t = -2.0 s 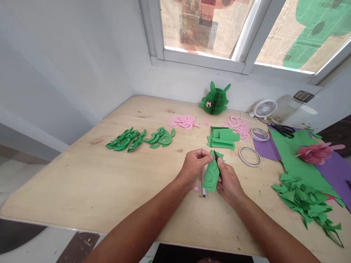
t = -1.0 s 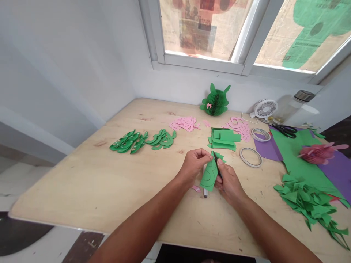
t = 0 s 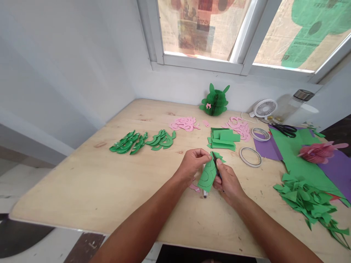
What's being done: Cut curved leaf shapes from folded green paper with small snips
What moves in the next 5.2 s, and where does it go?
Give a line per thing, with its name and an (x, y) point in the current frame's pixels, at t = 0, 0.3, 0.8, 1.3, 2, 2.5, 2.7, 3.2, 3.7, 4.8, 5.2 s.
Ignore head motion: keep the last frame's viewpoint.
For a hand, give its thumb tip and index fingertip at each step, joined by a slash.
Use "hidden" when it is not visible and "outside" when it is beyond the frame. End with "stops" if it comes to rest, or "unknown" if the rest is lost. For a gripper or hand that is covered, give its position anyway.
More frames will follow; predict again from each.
folded green paper with drawn outline: (207, 176) (207, 176) (205, 176) (204, 176) (204, 175) (202, 176) (201, 176) (200, 176) (199, 175) (209, 171) (212, 169)
small black thread snips: (216, 165) (216, 165) (215, 166) (214, 166) (214, 166) (214, 167) (213, 167) (214, 167) (213, 168) (222, 162) (222, 161)
right hand: (217, 159)/(217, 175) (216, 160)/(216, 175) (216, 160)/(215, 174) (215, 161)/(217, 177) (215, 161)/(217, 177) (214, 162)/(216, 177) (214, 162)/(215, 177) (214, 162)/(211, 175) (213, 163)/(209, 176) (211, 165)/(212, 159) (212, 165)/(215, 170)

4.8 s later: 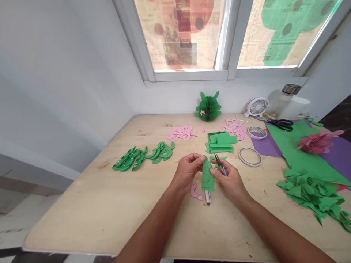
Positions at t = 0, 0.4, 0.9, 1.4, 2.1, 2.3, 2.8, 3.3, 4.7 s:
folded green paper with drawn outline: (208, 176) (211, 174) (212, 165) (210, 161) (199, 155) (198, 154) (198, 155) stops
small black thread snips: (220, 165) (220, 165) (228, 161) (226, 162) (219, 166) (217, 167) (217, 172) stops
left hand: (207, 158)/(204, 163) (212, 162)/(208, 165) (208, 160)/(202, 164) (213, 163)/(210, 164) (208, 159)/(206, 160) stops
right hand: (210, 170)/(211, 164) (211, 170)/(214, 174) (217, 163)/(218, 166) (216, 164)/(219, 167) (218, 161)/(213, 171) (216, 164)/(211, 173) (216, 165)/(210, 174) (214, 165)/(213, 176) (214, 164)/(213, 176)

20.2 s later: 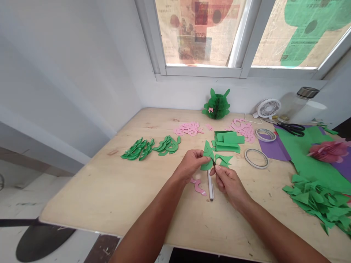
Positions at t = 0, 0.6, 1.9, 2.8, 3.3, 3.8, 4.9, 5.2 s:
folded green paper with drawn outline: (208, 155) (208, 156) (208, 157) (208, 158) (207, 154) (218, 159) (217, 162) (217, 164)
small black thread snips: (214, 166) (215, 167) (214, 167) (214, 166) (215, 164) (231, 166) (233, 160) (231, 162)
left hand: (213, 159)/(211, 162) (213, 160)/(212, 163) (211, 161)/(209, 164) (211, 160)/(206, 164) (209, 155)/(202, 161) (213, 158)/(219, 157) (219, 160)/(217, 158) (216, 158)/(212, 161)
right hand: (216, 165)/(211, 175) (215, 165)/(211, 175) (215, 165)/(211, 176) (215, 166)/(212, 177) (218, 164)/(213, 175) (226, 160)/(223, 169) (223, 161)/(223, 165) (222, 162)/(222, 167)

